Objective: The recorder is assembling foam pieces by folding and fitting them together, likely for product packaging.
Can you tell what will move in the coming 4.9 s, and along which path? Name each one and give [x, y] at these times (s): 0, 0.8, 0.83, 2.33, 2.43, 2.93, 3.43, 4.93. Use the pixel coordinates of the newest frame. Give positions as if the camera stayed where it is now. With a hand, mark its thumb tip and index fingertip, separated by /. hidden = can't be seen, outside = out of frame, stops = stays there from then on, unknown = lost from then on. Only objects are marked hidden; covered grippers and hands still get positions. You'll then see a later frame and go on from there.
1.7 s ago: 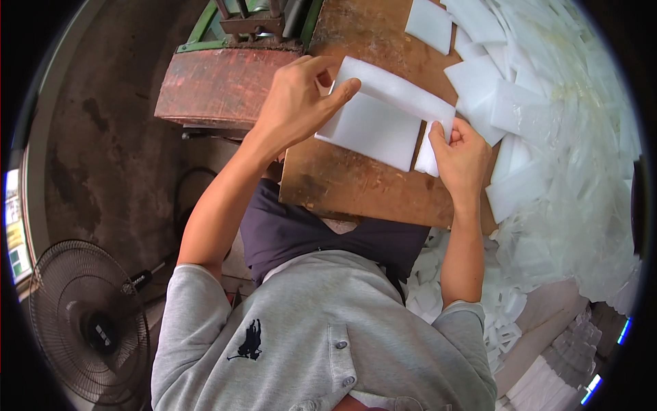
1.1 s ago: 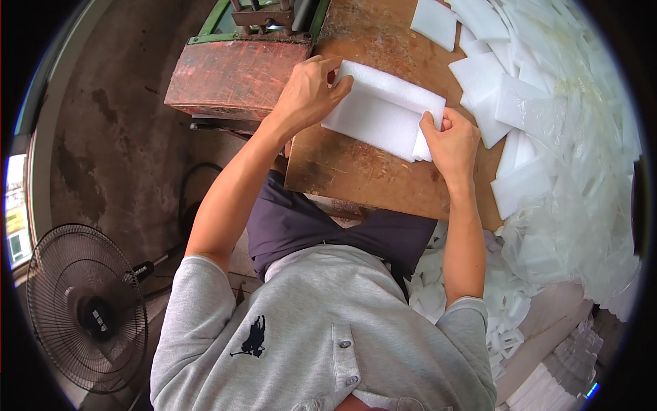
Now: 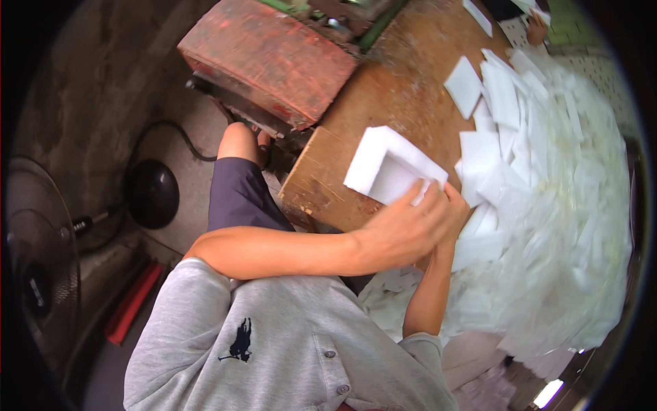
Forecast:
flat white foam sheet: [392, 182] [402, 193] [388, 188] hidden hidden hidden hidden hidden
white U-shaped foam piece: hidden hidden hidden [523, 189] [502, 162] [359, 128] outside [415, 133]
flat white foam sheet: hidden hidden hidden [378, 176] [378, 167] [366, 167] [372, 153] [386, 163]
left hand: [421, 217]/[443, 188] [400, 160]/[419, 133] [404, 151]/[416, 121] [357, 205]/[384, 168] [367, 197]/[381, 159] [297, 118]/[295, 92] outside [386, 112]/[377, 87]
right hand: [428, 182]/[434, 190] [424, 182]/[429, 189] [423, 186]/[429, 192] [499, 246]/[506, 229] [480, 221]/[484, 203] [378, 202]/[385, 184] [375, 149]/[388, 125] [430, 169]/[436, 180]

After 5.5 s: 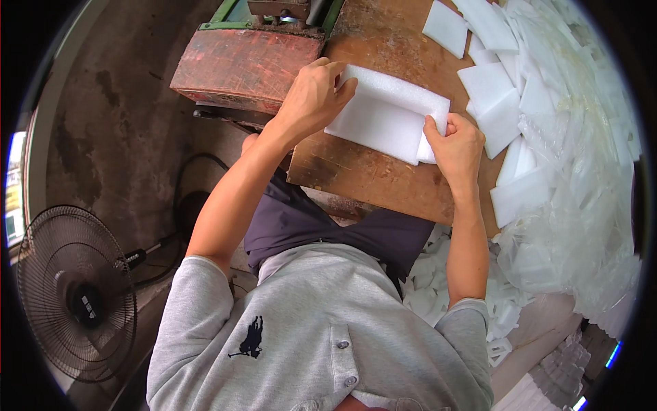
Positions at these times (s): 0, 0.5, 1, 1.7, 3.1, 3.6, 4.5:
white U-shaped foam piece: [396, 89] [394, 92] [391, 90] [405, 102] [445, 169] [443, 181] [410, 188]
flat white foam sheet: [376, 125] [380, 126] [377, 125] [400, 139] [442, 206] [439, 210] [454, 183]
left hand: [351, 81]/[342, 68] [348, 82]/[337, 75] [345, 79]/[335, 77] [383, 114]/[406, 91] [194, 184]/[211, 182] [200, 182]/[191, 170] [405, 181]/[395, 139]
right hand: [427, 118]/[441, 129] [424, 119]/[437, 132] [421, 115]/[437, 129] [429, 124]/[441, 133] [478, 189]/[490, 181] [473, 209]/[496, 207] [416, 252]/[448, 174]

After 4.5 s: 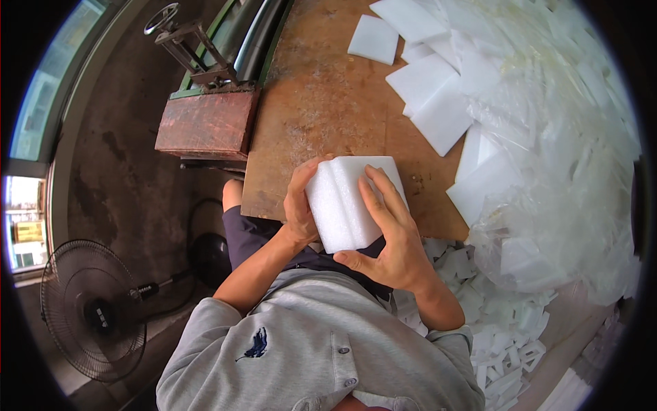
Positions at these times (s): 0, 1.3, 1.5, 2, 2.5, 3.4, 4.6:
white U-shaped foam piece: [331, 203] [334, 165] [325, 178] [365, 105] [546, 215] hidden hidden
flat white foam sheet: [378, 190] [349, 223] [363, 181] [392, 142] [543, 245] hidden hidden
flat white foam sheet: [374, 39] [374, 39] [374, 39] [374, 39] [374, 39] [333, 141] [310, 155]
left hand: [342, 198]/[312, 162] [315, 170]/[320, 148] [333, 136]/[332, 103] [323, 162]/[340, 147] [348, 95]/[342, 57] [289, 159]/[314, 128] [264, 155]/[261, 136]
right hand: [331, 262]/[362, 182] [356, 186]/[350, 162] [367, 153]/[367, 147] [409, 126]/[408, 111] [533, 264]/[537, 243] unknown

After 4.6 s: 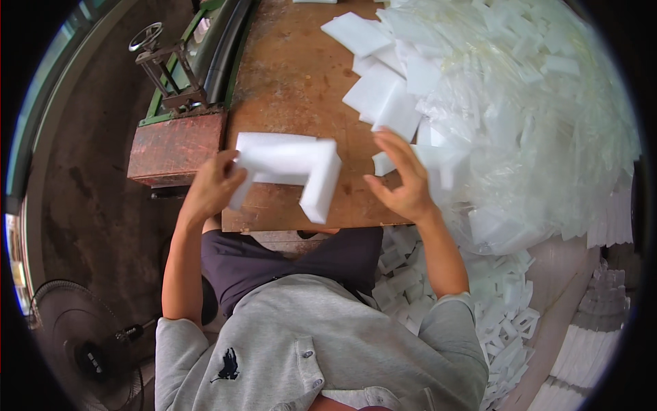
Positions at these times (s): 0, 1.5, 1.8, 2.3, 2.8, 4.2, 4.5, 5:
flat white foam sheet: [277, 173] [277, 173] [277, 173] [277, 173] [277, 173] [283, 170] [310, 173] [325, 179]
white U-shaped foam piece: [287, 156] [167, 74] [186, 79] [285, 56] [283, 129] [280, 137] [319, 143] [318, 146]
white U-shaped foam piece: [426, 159] hidden hidden [385, 111] stops
left hand: [240, 171]/[234, 155] [149, 87]/[146, 88] [165, 81]/[164, 81] [148, 92]/[153, 88] [248, 144]/[239, 134] [246, 148]/[241, 146] [305, 199]/[291, 167] [306, 163]/[308, 130]
right hand: [369, 175]/[374, 138] [266, 78]/[277, 70] [235, 69]/[249, 72] [314, 66]/[328, 74] [321, 143]/[340, 149] [315, 148]/[330, 152] [346, 153]/[360, 156] [341, 154]/[349, 155]

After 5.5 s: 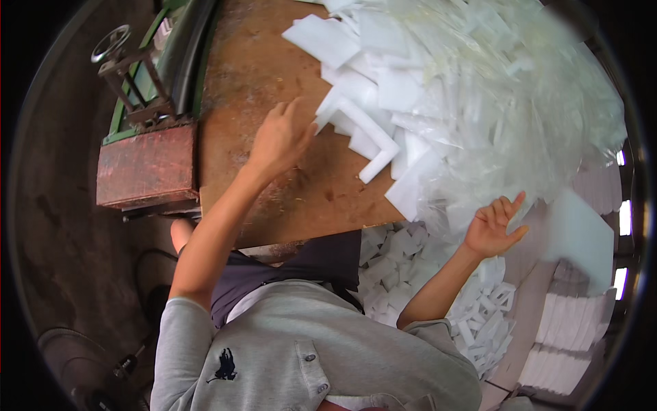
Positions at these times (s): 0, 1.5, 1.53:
white U-shaped foam piece: [368, 125] [268, 190] [269, 191]
left hand: [309, 122]/[297, 98] [241, 173]/[219, 149] [249, 170]/[228, 150]
right hand: [507, 209]/[504, 181] [314, 169]/[317, 168] [311, 169]/[315, 168]

